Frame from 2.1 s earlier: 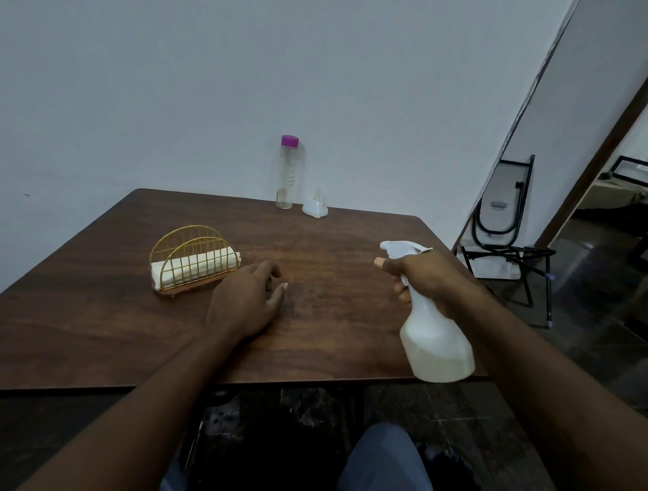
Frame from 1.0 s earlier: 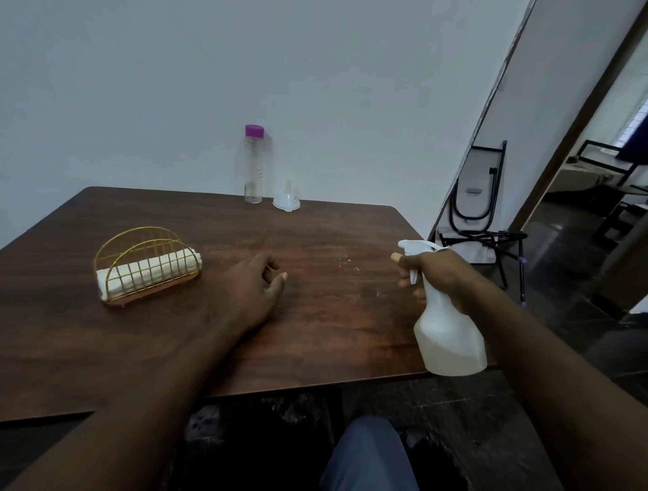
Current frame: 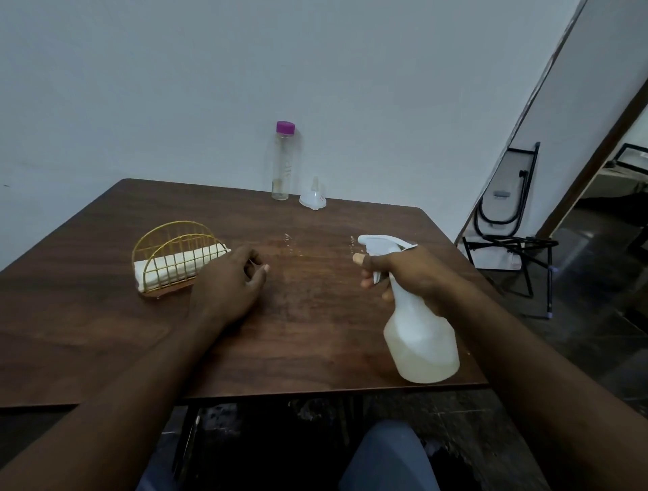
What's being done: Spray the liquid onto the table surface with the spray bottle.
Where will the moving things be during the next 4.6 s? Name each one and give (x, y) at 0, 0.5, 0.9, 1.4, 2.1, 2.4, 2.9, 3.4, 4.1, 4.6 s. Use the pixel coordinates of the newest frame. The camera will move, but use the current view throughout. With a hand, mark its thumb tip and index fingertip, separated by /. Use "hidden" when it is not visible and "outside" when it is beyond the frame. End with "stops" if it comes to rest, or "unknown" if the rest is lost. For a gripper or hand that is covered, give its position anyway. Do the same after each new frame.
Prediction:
white plastic spray bottle: (414, 318) (451, 338) (505, 347) (465, 331) (417, 332) (402, 281) (392, 278) (382, 263) (363, 191) (361, 185)
left hand: (265, 267)/(258, 267) (268, 271)/(260, 268) (271, 272)/(263, 269) (270, 272)/(264, 267) (270, 272)/(262, 267) (269, 271)/(262, 267) (275, 276)/(268, 273) (282, 267)/(276, 260) (320, 216)/(314, 206) (335, 206)/(327, 195)
right hand: (354, 255)/(358, 261) (379, 285)/(388, 286) (438, 282)/(443, 271) (407, 272)/(405, 253) (347, 281)/(344, 262) (380, 219)/(386, 213) (372, 256)/(386, 256) (368, 255)/(376, 255) (360, 179)/(364, 173) (361, 175)/(368, 164)

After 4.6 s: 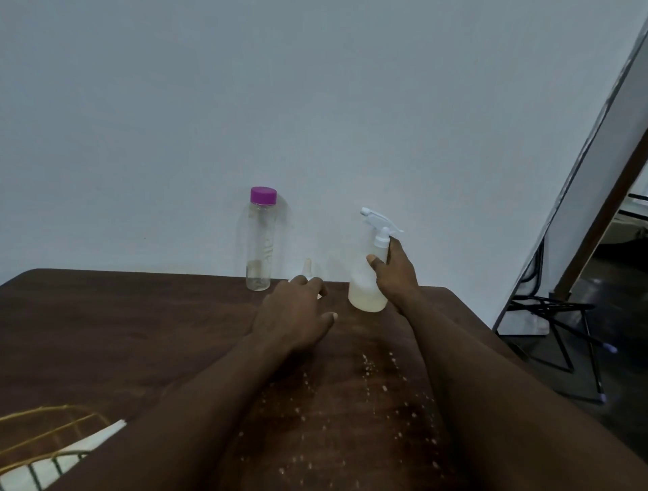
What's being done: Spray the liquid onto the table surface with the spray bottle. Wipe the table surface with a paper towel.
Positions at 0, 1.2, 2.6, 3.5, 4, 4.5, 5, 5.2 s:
gold wire napkin holder with napkins: (51, 456) (51, 456) (51, 456) (51, 456) outside outside outside outside
folded white paper towel: hidden hidden hidden (126, 446) outside (314, 407) (237, 457) (216, 459)
left hand: (337, 311)/(325, 290) (297, 473)/(290, 410) outside outside outside outside outside/(158, 482) outside/(159, 459)
right hand: (371, 255)/(380, 238) (304, 425)/(317, 414) (116, 459)/(108, 458) (104, 455)/(140, 421) outside/(185, 458) (318, 398)/(318, 365) (275, 474)/(259, 421) (202, 489)/(218, 433)

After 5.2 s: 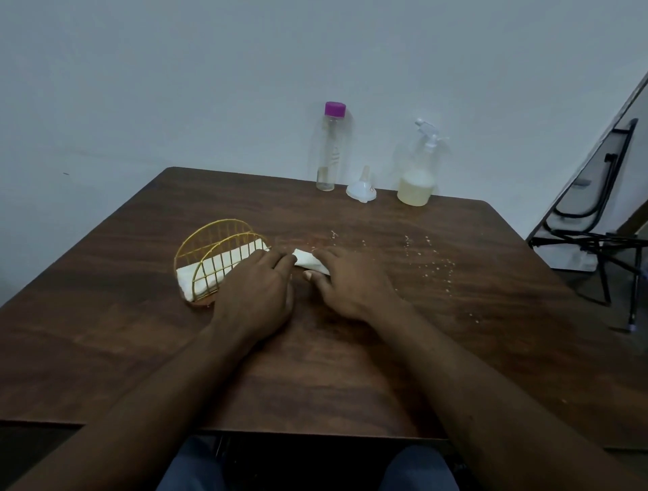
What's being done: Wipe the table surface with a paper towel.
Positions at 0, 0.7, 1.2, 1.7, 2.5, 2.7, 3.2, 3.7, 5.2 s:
gold wire napkin holder with napkins: (219, 264) (192, 254) stops
folded white paper towel: (317, 264) (309, 233) (350, 230) (463, 238) (497, 250) (508, 267) (565, 352) (495, 392) (292, 238)
left hand: (285, 281)/(289, 257) (260, 242)/(264, 232) (305, 231)/(302, 221) (311, 220)/(306, 216) (385, 254)/(373, 246) (393, 259)/(379, 247) (468, 322)/(442, 299) (403, 335)/(388, 319) (241, 225)/(260, 240)
right hand: (312, 273)/(316, 255) (278, 239)/(293, 225) (318, 232)/(326, 224) (432, 230)/(443, 226) (459, 239)/(474, 238) (471, 261)/(480, 255) (520, 349)/(525, 323) (436, 414)/(448, 350) (256, 242)/(264, 225)

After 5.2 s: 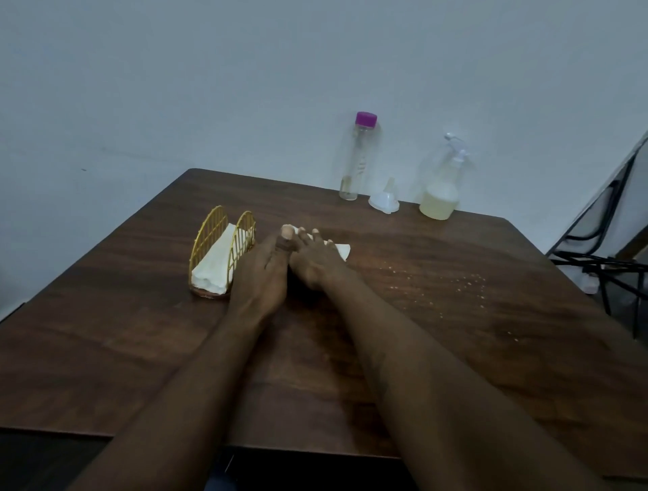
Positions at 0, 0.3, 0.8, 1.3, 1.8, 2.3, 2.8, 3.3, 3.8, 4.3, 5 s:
folded white paper towel: (322, 245) (346, 248) (491, 271) (461, 267) (325, 265) (427, 274) (552, 306) (387, 282) (341, 291) (537, 316) (461, 310)
left hand: (287, 227)/(303, 244) (331, 256)/(336, 256) (344, 257)/(324, 242) (340, 250)/(320, 240) (295, 222)/(298, 246) (352, 265)/(335, 245) (349, 259)/(330, 244) (322, 245)/(317, 251) (322, 253)/(319, 255) (365, 273)/(346, 259) (329, 255)/(320, 276)
right hand: (287, 246)/(293, 230) (321, 259)/(324, 240) (461, 261)/(466, 257) (427, 259)/(439, 254) (288, 274)/(290, 256) (398, 271)/(397, 262) (512, 289)/(517, 286) (347, 281)/(359, 266) (307, 300)/(302, 279) (501, 305)/(499, 294) (418, 303)/(428, 289)

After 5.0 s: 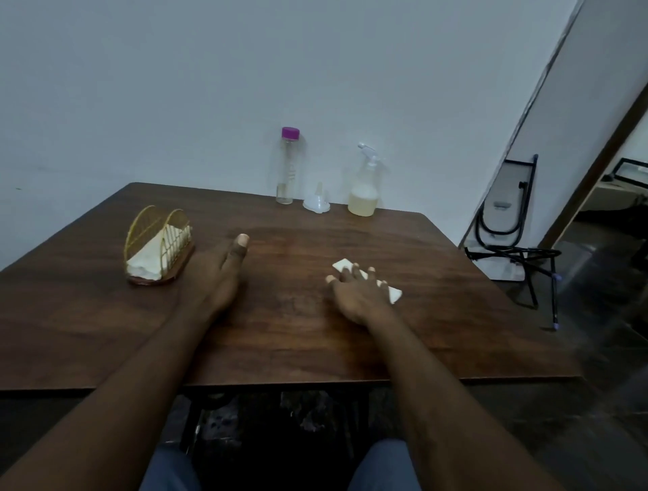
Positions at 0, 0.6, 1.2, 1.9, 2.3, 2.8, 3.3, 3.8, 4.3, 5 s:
folded white paper towel: (368, 280) (248, 291) (434, 298) (401, 311) (249, 313) (218, 353) (366, 346) (480, 327) (469, 280) (409, 235)
left hand: (240, 234)/(244, 259) (199, 240)/(215, 267) (306, 268)/(294, 281) (242, 256)/(233, 275) (171, 254)/(181, 274) (193, 256)/(209, 279) (281, 263)/(278, 287) (374, 266)/(359, 291) (405, 273)/(389, 263) (309, 239)/(300, 236)
right hand: (330, 277)/(343, 268) (207, 303)/(212, 284) (402, 293)/(405, 283) (359, 310)/(365, 300) (184, 326)/(221, 295) (135, 394)/(173, 332) (318, 363)/(332, 324) (444, 322)/(448, 308) (434, 273)/(443, 270) (373, 225)/(390, 228)

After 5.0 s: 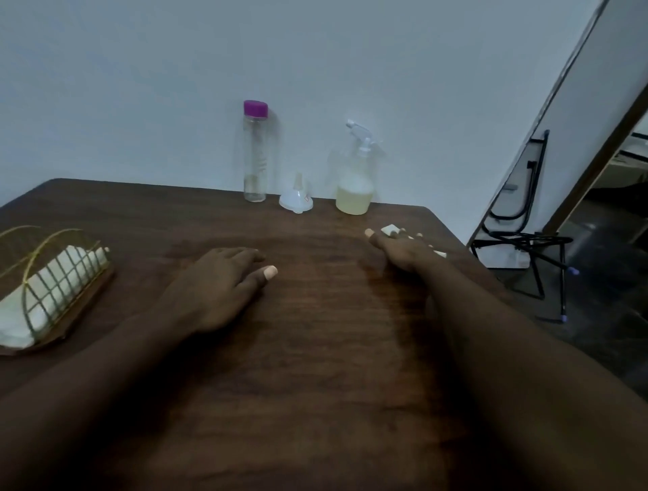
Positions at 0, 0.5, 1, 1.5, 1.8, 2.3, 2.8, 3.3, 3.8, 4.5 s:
gold wire napkin holder with napkins: (46, 290) (46, 290) (20, 280) (0, 285) outside stops
folded white paper towel: (414, 242) (235, 234) (169, 255) (159, 299) (134, 342) (71, 454) (77, 425) (195, 259) (161, 317) (107, 350)
left hand: (272, 265)/(266, 254) (137, 301)/(151, 278) (42, 289)/(76, 291) (32, 288)/(61, 302) (20, 285)/(54, 300) (51, 296)/(81, 313) (40, 285)/(87, 301) (28, 280)/(77, 306) (15, 280)/(73, 302) outside/(17, 292)
right hand: (367, 230)/(389, 230) (173, 241)/(207, 229) (124, 276)/(131, 262) (101, 334)/(114, 294) (67, 394)/(89, 335) outside/(8, 446) outside/(55, 395) (133, 271)/(175, 259) (101, 360)/(133, 309) (17, 401)/(66, 338)

